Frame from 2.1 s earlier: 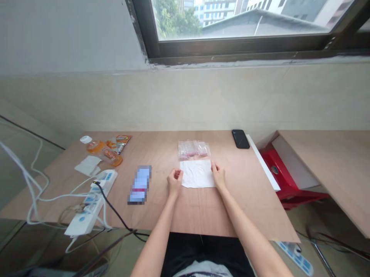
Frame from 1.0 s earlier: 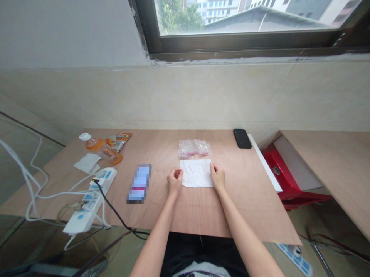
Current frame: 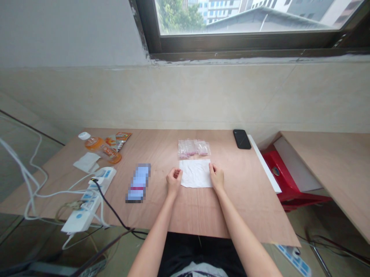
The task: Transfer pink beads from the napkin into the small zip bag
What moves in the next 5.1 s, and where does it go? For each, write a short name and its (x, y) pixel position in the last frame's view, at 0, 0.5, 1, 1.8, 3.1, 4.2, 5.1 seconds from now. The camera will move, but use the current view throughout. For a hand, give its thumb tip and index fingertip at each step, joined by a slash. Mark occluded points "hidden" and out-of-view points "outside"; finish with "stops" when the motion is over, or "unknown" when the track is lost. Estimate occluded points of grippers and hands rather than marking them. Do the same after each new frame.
small clear zip bag: hidden hidden hidden hidden (195, 149) (191, 171) (193, 177)
left hand: (182, 171)/(181, 173) (181, 171)/(181, 173) (182, 171)/(181, 173) (182, 171)/(181, 173) (201, 152)/(199, 153) (184, 170)/(179, 168) (197, 185)/(198, 185)
right hand: (211, 164)/(210, 173) (211, 164)/(210, 173) (210, 165)/(210, 173) (211, 164)/(210, 173) (212, 164)/(211, 173) (197, 173)/(198, 179) (198, 180)/(199, 184)

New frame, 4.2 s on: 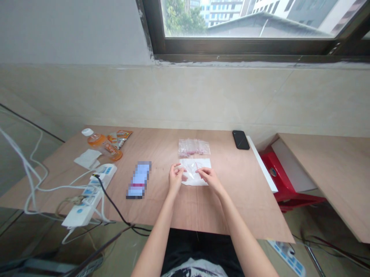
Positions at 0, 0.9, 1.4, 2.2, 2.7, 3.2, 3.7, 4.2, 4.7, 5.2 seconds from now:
small clear zip bag: (191, 169) (194, 174) (198, 177) (197, 176) (196, 179) (195, 179) (192, 178) (191, 177) (188, 171) (165, 173)
left hand: (184, 168)/(180, 165) (198, 182)/(198, 182) (199, 181)/(202, 180) (195, 182)/(195, 174) (196, 187)/(193, 175) (198, 185)/(197, 175) (186, 188)/(186, 169) (188, 184)/(186, 172) (181, 174)/(180, 168) (167, 180)/(162, 178)
right hand: (197, 171)/(198, 177) (199, 177)/(199, 181) (199, 177)/(199, 184) (203, 177)/(205, 184) (204, 182)/(206, 188) (196, 181)/(195, 182) (201, 175)/(197, 176) (195, 171)/(193, 172) (196, 165)/(197, 172) (192, 164)/(195, 171)

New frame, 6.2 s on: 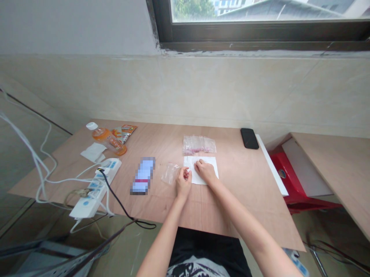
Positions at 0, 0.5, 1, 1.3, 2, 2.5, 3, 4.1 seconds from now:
small clear zip bag: hidden hidden (208, 146) (208, 146) (204, 169) (198, 170) (198, 178) (201, 178)
left hand: (190, 172)/(189, 169) (191, 172)/(189, 170) (190, 172)/(190, 171) (190, 172)/(190, 171) (194, 166)/(196, 170) (198, 176)/(196, 178) (205, 187)/(203, 191) (197, 182)/(198, 185)
right hand: (196, 165)/(198, 167) (197, 162)/(199, 165) (210, 153)/(211, 150) (211, 152)/(210, 153) (215, 169)/(213, 169) (205, 174)/(206, 179) (201, 184)/(206, 193) (204, 183)/(208, 191)

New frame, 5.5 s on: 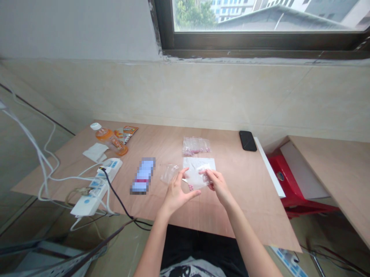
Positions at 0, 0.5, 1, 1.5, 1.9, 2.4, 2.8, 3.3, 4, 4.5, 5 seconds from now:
small clear zip bag: (195, 178) (195, 179) (194, 180) (195, 181) (192, 175) (171, 171) stops
pink beads: (191, 188) hidden hidden hidden hidden hidden hidden hidden (203, 176) stops
left hand: (199, 191)/(188, 169) (196, 189)/(191, 173) (194, 188)/(194, 178) (194, 189)/(194, 179) (189, 185)/(190, 183) (174, 187)/(171, 176) (173, 190)/(171, 183) (175, 173)/(163, 164) (188, 175)/(186, 163) (193, 175)/(193, 171) (196, 169)/(194, 168)
right hand: (206, 170)/(199, 175) (202, 172)/(198, 175) (196, 175)/(195, 179) (197, 175)/(195, 180) (200, 173)/(200, 180) (201, 162)/(202, 170) (200, 165)/(202, 170) (200, 165)/(202, 169) (203, 156)/(198, 161) (206, 161)/(202, 166) (203, 165)/(202, 170)

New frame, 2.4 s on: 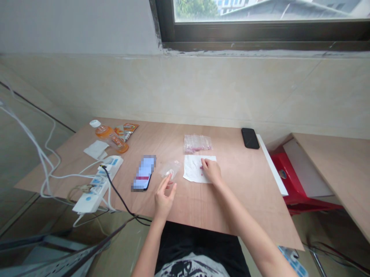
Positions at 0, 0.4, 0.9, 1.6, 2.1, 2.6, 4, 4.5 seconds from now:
left hand: (175, 185)/(172, 173) (175, 188)/(172, 180) (176, 171)/(164, 162) (189, 173)/(187, 160) (194, 173)/(195, 169) (197, 167)/(196, 166) (175, 173)/(168, 164) (184, 175)/(178, 162)
right hand: (202, 160)/(203, 168) (201, 162)/(203, 168) (202, 163)/(203, 167) (204, 154)/(200, 159) (207, 159)/(204, 164) (205, 163)/(203, 168) (213, 156)/(212, 155) (214, 143)/(214, 138)

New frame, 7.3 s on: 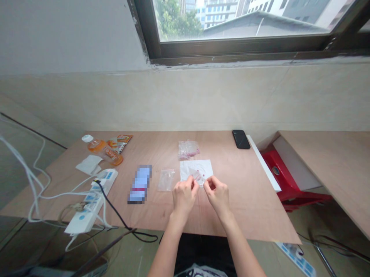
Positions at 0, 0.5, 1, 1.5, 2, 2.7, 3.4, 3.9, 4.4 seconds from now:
small clear zip bag: (198, 178) (198, 181) (194, 180) (192, 185) (188, 185) (191, 188) (167, 171) (164, 179) (167, 177)
left hand: (195, 182)/(195, 187) (196, 187)/(196, 192) (186, 184)/(184, 180) (181, 182)/(187, 183) (184, 188)/(185, 188) (192, 193)/(192, 189) (166, 184)/(164, 181) (167, 191)/(164, 187) (174, 185)/(170, 175)
right hand: (205, 182)/(206, 188) (202, 186)/(194, 187) (204, 174)/(197, 179) (200, 175)/(193, 179) (192, 176)/(188, 180) (194, 179)/(195, 185) (199, 169)/(198, 178) (202, 166)/(202, 172) (201, 167)/(202, 173)

